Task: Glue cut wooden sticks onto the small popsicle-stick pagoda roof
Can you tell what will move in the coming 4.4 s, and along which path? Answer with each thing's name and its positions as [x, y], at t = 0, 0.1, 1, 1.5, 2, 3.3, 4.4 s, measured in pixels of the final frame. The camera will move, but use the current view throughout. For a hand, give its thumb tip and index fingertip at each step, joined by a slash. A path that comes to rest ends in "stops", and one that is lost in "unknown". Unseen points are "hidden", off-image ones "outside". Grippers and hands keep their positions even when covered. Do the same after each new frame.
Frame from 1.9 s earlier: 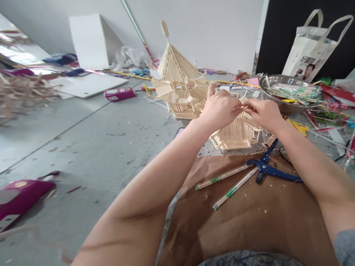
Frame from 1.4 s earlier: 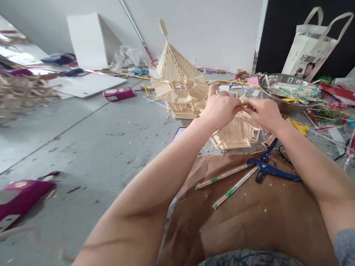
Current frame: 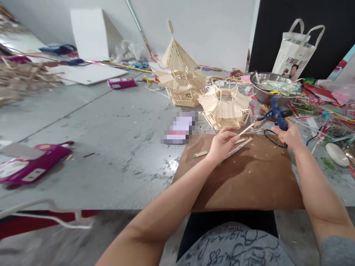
blue ratchet pipe cutter: [277, 115] [282, 113] [280, 118] [263, 128] [259, 132] [255, 134] [255, 134]
thin bare wooden stick: [244, 132] [247, 135] [256, 120] [248, 120] [250, 123] [253, 126] [254, 126]
left hand: [239, 137]/[239, 140] [242, 140]/[242, 143] [254, 126]/[251, 131] [246, 124]/[243, 130] [248, 127]/[246, 132] [250, 131]/[246, 137] [249, 132]/[250, 136]
right hand: [271, 128]/[275, 128] [274, 126]/[274, 126] [274, 130]/[264, 123] [268, 139]/[264, 126] [264, 142]/[259, 129] [260, 145]/[256, 133] [259, 144]/[258, 133]

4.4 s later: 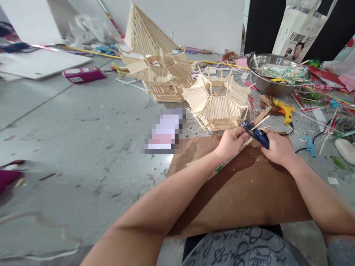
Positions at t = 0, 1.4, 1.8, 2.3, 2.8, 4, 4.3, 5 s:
left hand: [251, 134]/[252, 138] [253, 138]/[244, 146] [250, 137]/[251, 141] [254, 136]/[249, 142] [245, 136]/[249, 136] [248, 135]/[249, 141] stops

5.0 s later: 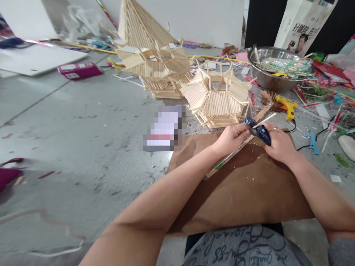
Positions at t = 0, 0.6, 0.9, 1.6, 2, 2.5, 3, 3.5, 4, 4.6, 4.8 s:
thin bare wooden stick: [258, 125] [259, 125] [259, 124] [258, 123] [257, 125] [257, 125] [254, 126] [248, 133] [249, 132] [246, 130] [244, 131]
left hand: [250, 132]/[249, 140] [250, 132]/[253, 137] [251, 132]/[254, 137] [251, 131]/[253, 134] [250, 132]/[254, 136] [252, 131]/[255, 135] [252, 129]/[251, 137] [246, 135]/[245, 139] [246, 135]/[243, 139] [246, 132]/[242, 141] [247, 126]/[246, 135]
right hand: [265, 142]/[258, 127] [265, 141]/[260, 127] [264, 143]/[261, 127] [263, 142]/[262, 131] [264, 142]/[261, 126] [263, 143]/[261, 130] [263, 143]/[262, 141] [263, 147]/[265, 153] [263, 148]/[265, 152] [262, 143]/[264, 144] [262, 139]/[265, 130]

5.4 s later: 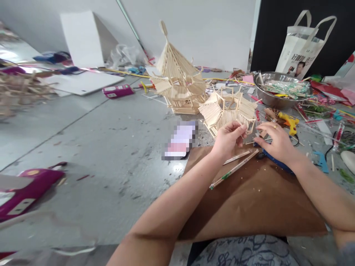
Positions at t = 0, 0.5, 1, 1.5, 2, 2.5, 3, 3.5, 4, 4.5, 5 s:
blue ratchet pipe cutter: [268, 151] [266, 150] [266, 150] [266, 150] [266, 150] [266, 150] [266, 150] [267, 150] [269, 145] [283, 131] [284, 135]
thin bare wooden stick: [245, 130] [237, 108] [234, 101] [233, 100] [232, 101] [233, 103] [254, 138] [254, 147] [250, 146] stops
left hand: [249, 126]/[242, 132] [234, 110]/[233, 108] [229, 105]/[229, 99] [229, 101]/[228, 103] [228, 100]/[226, 105] [228, 102]/[226, 104] [251, 139]/[247, 143] [253, 151]/[252, 151] [250, 147]/[251, 150] [257, 153]/[258, 155] [261, 156]/[261, 160]
right hand: [255, 140]/[255, 131] [244, 110]/[243, 112] [238, 101]/[237, 103] [236, 102]/[236, 102] [235, 103]/[235, 104] [237, 104]/[235, 97] [256, 141]/[254, 140] [266, 153]/[272, 151] [278, 152]/[279, 151] [278, 145]/[276, 145] [275, 149]/[264, 138]

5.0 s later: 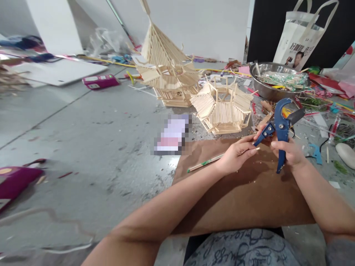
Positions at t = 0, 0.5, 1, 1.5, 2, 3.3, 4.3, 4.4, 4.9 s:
blue ratchet pipe cutter: [280, 127] [260, 137] [256, 141] stops
left hand: [256, 149]/[256, 154] [242, 139]/[242, 146] [242, 142]/[245, 147] stops
right hand: [271, 142]/[260, 131] [263, 147]/[259, 134] [260, 150]/[256, 137] [261, 150]/[257, 138] [260, 152]/[259, 142] [260, 149]/[259, 142] [257, 149]/[257, 138] stops

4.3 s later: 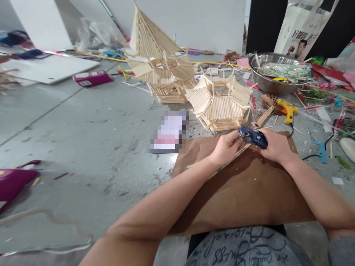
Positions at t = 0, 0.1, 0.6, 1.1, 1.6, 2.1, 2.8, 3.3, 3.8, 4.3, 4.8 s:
blue ratchet pipe cutter: [256, 137] [256, 137] [255, 138] [255, 138] [255, 138] [255, 138] [255, 137] [254, 137] [263, 131] [259, 134] [259, 136]
thin bare wooden stick: [243, 137] [244, 137] [243, 137] [243, 137] [242, 137] [242, 137] [241, 137] [241, 137] [247, 133] [246, 140] [249, 142]
left hand: [244, 138]/[244, 144] [244, 139]/[244, 143] [243, 139]/[245, 142] [245, 138]/[243, 145] [246, 138]/[243, 146] [246, 138]/[242, 146] [244, 137]/[240, 145] [247, 138]/[242, 146] [242, 140]/[242, 141] [245, 146]/[245, 145] [245, 146]/[248, 143]
right hand: [257, 146]/[258, 134] [258, 146]/[257, 135] [258, 146]/[257, 134] [258, 146]/[257, 134] [259, 147]/[258, 136] [259, 147]/[259, 138] [260, 147]/[259, 138] [260, 145]/[260, 136] [265, 137]/[266, 124] [257, 142]/[263, 126] [256, 142]/[261, 127]

